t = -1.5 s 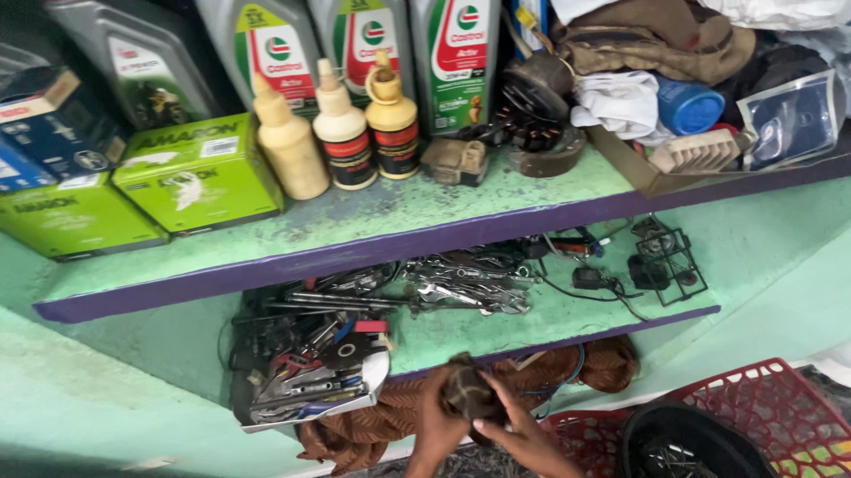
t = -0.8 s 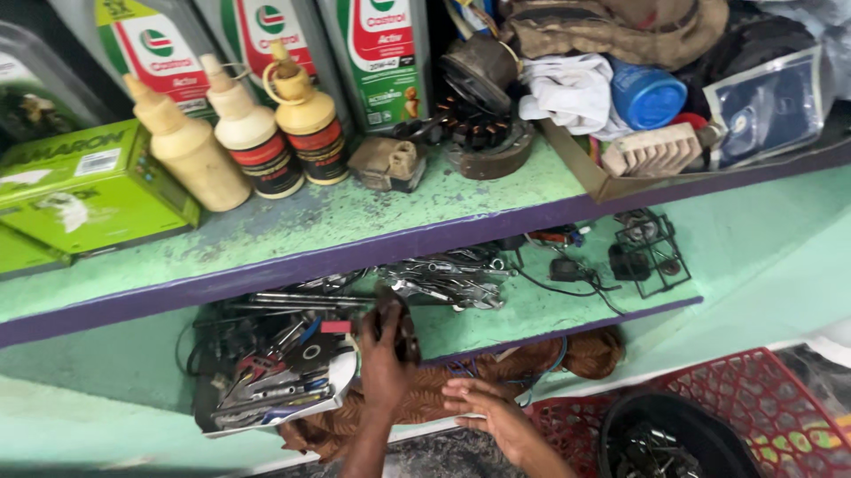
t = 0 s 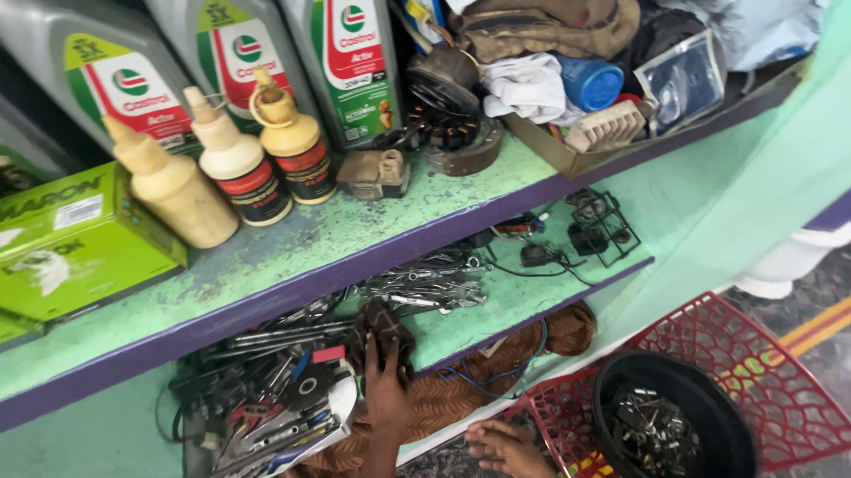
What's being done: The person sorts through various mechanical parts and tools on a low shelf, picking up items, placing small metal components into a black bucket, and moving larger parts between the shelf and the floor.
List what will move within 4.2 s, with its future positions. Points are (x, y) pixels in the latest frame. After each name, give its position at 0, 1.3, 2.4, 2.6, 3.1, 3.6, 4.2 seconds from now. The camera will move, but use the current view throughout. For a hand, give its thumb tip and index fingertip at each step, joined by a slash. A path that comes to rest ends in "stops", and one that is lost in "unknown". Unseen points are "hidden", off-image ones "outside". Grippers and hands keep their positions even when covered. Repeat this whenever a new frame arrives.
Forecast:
black bucket: (672, 422) (672, 426) (651, 434) (650, 421) stops
black wire frame with black block: (601, 227) (601, 227) (601, 227) (601, 227) (614, 223) (619, 228) (641, 324)
left hand: (401, 376)/(395, 339) (548, 403)/(550, 394) (573, 393)/(572, 386) (609, 321)/(597, 299) (619, 245)/(574, 242) (618, 242)/(592, 237) (641, 337)/(626, 329)
right hand: (483, 432)/(473, 429) (636, 456)/outside (681, 452)/(715, 465) (647, 358)/(658, 350) (618, 259)/(627, 238) (614, 268)/(625, 246) (649, 346)/(645, 339)

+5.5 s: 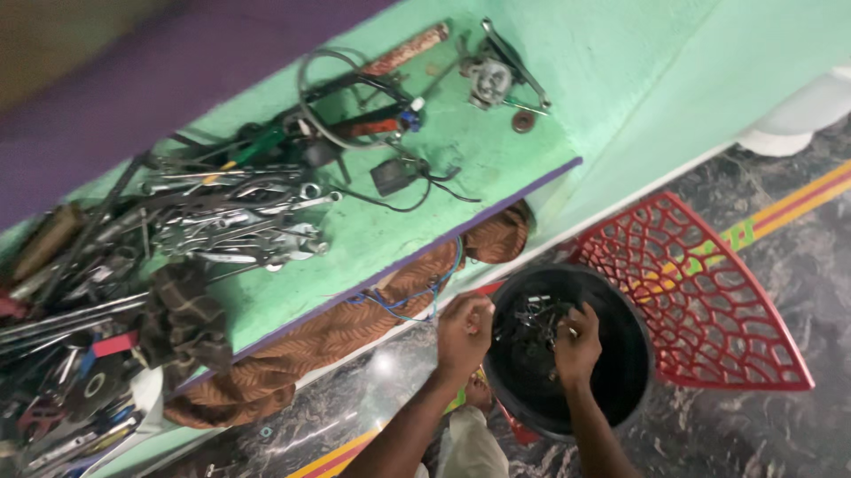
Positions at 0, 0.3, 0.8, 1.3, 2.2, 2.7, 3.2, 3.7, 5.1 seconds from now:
small black module with wires: (394, 175) (394, 175) (386, 177) (395, 217) (528, 343) (529, 346) hidden hidden hidden
silver carburetor: (489, 81) (489, 81) (489, 81) (489, 81) (489, 81) (489, 81) (489, 81) (489, 81) (450, 152)
slim silver metal lever: (528, 106) (528, 106) (528, 106) (528, 106) (528, 106) (528, 106) (528, 106) (528, 106) (505, 89)
left hand: (490, 308)/(487, 304) (411, 251)/(370, 222) (364, 226)/(377, 223) (385, 226)/(390, 220) (525, 360)/(528, 365) (508, 367)/(509, 369) (488, 264)/(484, 266) (493, 133)/(450, 80) (472, 150)/(440, 131)
right hand: (562, 325)/(585, 306) (499, 249)/(516, 220) (405, 192)/(422, 165) (420, 252)/(425, 241) (532, 341)/(527, 333) (519, 350)/(513, 338) (540, 273)/(536, 266) (513, 136)/(529, 90) (510, 127)/(516, 112)

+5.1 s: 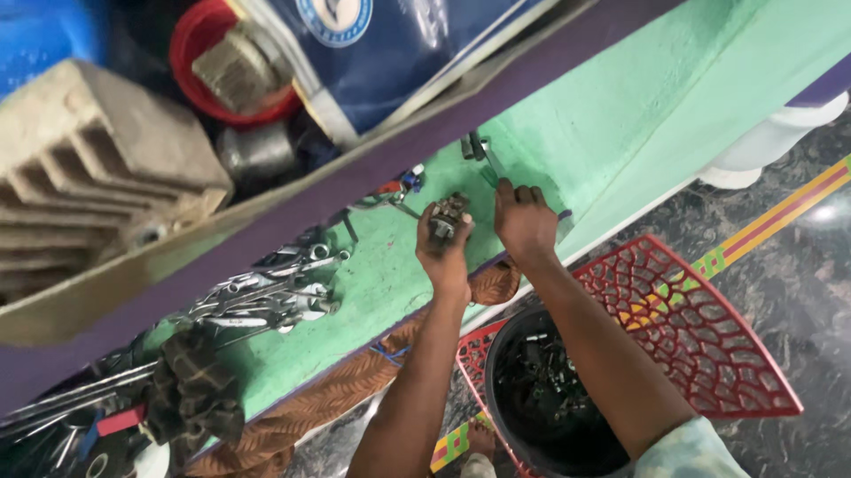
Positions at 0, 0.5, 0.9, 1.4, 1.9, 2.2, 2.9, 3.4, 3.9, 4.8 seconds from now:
silver carburetor: (447, 220) (508, 347) (533, 387) (526, 380) (519, 376) stops
slim silver metal lever: (493, 163) (570, 319) (563, 384) (545, 374) (534, 373) stops
bunch of metal tubes and rods: (472, 146) (472, 146) (472, 146) (472, 146) (472, 146) (472, 146) hidden hidden hidden (500, 310)
left hand: (468, 220)/(437, 202) (529, 362)/(506, 326) (548, 402)/(530, 376) (529, 392)/(526, 364) (532, 381)/(530, 377) (519, 327)/(511, 326) (441, 234)/(413, 210) (457, 249)/(448, 244) (456, 262)/(447, 255) (480, 313)/(476, 304)
right hand: (500, 196)/(504, 183) (573, 354)/(574, 340) (565, 399)/(557, 396) (534, 392)/(530, 382) (552, 389)/(546, 381) (537, 319)/(532, 303) (453, 155)/(468, 134) (476, 157)/(486, 143) (454, 157)/(462, 147) (496, 297)/(484, 284)

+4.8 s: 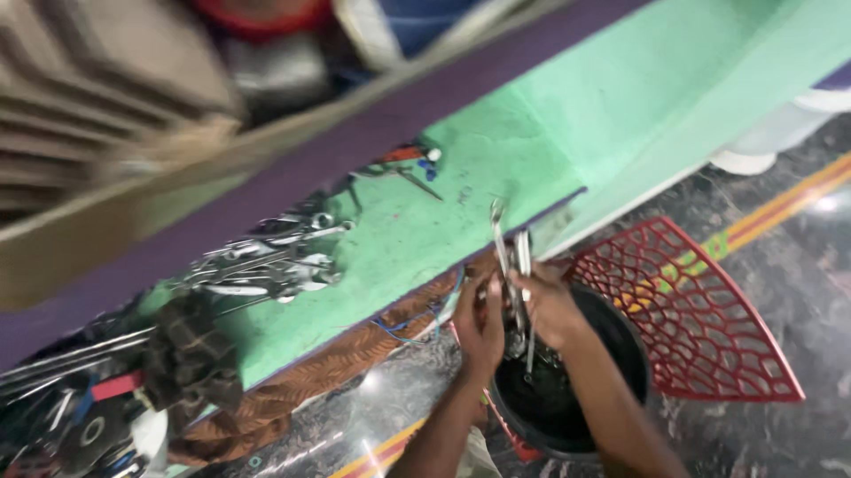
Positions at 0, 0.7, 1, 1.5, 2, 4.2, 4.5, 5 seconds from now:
bunch of metal tubes and rods: (516, 285) (534, 379) (535, 371) (529, 357) stops
coiled grey cable with black unit: (365, 140) (365, 140) (365, 140) (365, 140) (365, 140) hidden (418, 192) (465, 282)
left hand: (496, 288)/(493, 279) (525, 370)/(532, 374) (524, 367)/(526, 371) (508, 358)/(510, 362) (491, 354)/(488, 359) (345, 298)/(314, 280) (391, 276)/(321, 236) (376, 269)/(448, 211)
right hand: (513, 272)/(500, 259) (535, 374)/(524, 366) (542, 372)/(532, 359) (556, 369)/(548, 360) (525, 348)/(516, 334) (412, 197)/(410, 165) (420, 211)/(403, 185) (488, 338)/(471, 355)

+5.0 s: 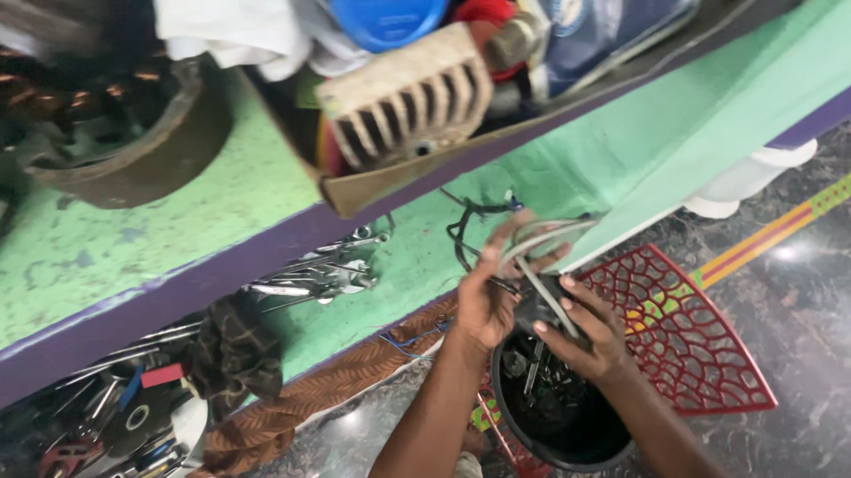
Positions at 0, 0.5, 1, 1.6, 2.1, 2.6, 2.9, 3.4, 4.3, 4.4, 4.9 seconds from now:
coiled grey cable with black unit: (539, 266) (676, 372) (680, 452) (603, 359) (578, 364) (573, 360) (566, 355) stops
left hand: (481, 250)/(523, 214) (705, 370)/(670, 368) (699, 460)/(679, 425) (584, 368)/(577, 354) (562, 372)/(554, 369) (547, 408)/(533, 373) (544, 409)/(541, 374) (532, 310)/(527, 307) (420, 240)/(414, 231) stops
right hand: (543, 318)/(535, 327) (621, 401)/(710, 403) (639, 472)/(707, 459) (595, 382)/(626, 355) (588, 369)/(610, 354) (561, 384)/(579, 361) (564, 380)/(569, 357) (576, 315)/(576, 310) (452, 197)/(454, 192) (460, 178)/(462, 173) (474, 167)/(476, 164)

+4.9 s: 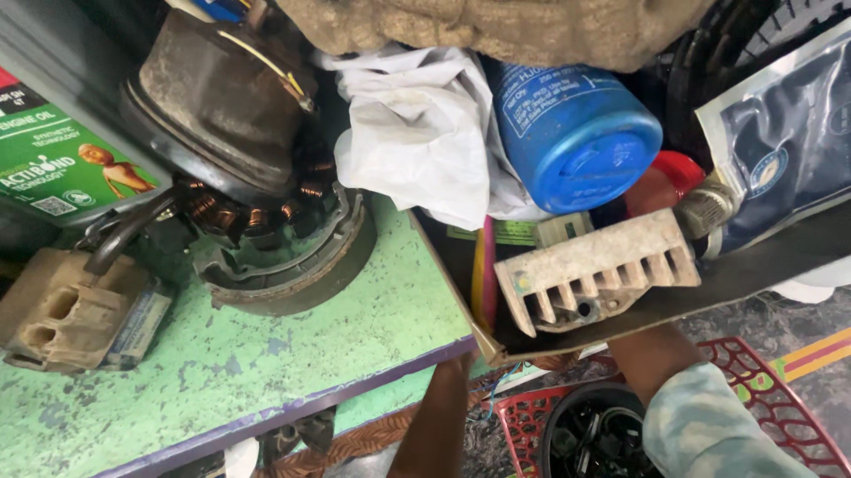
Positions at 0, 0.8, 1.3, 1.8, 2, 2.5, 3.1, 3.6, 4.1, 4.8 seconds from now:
bunch of thin metal bolts: hidden (553, 277) (563, 332) (604, 458) outside outside hidden hidden hidden hidden
rusty red and white flat bar: (523, 182) (523, 182) (523, 182) (523, 182) (523, 182) (523, 182) hidden hidden hidden (692, 435)
left hand: (476, 294)/(474, 286) (495, 292)/(503, 289) (561, 350)/(574, 339) (592, 452)/(601, 454) outside outside (564, 355)/(560, 352) (541, 308)/(525, 293) (554, 319)/(548, 299) (577, 359)/(576, 309)
right hand: (543, 227)/(545, 224) (549, 279)/(547, 281) (568, 347)/(564, 339) (610, 466)/(600, 458) outside outside (613, 387)/(614, 375) (541, 232)/(540, 222) (562, 235)/(566, 225) (694, 452)/(706, 454)

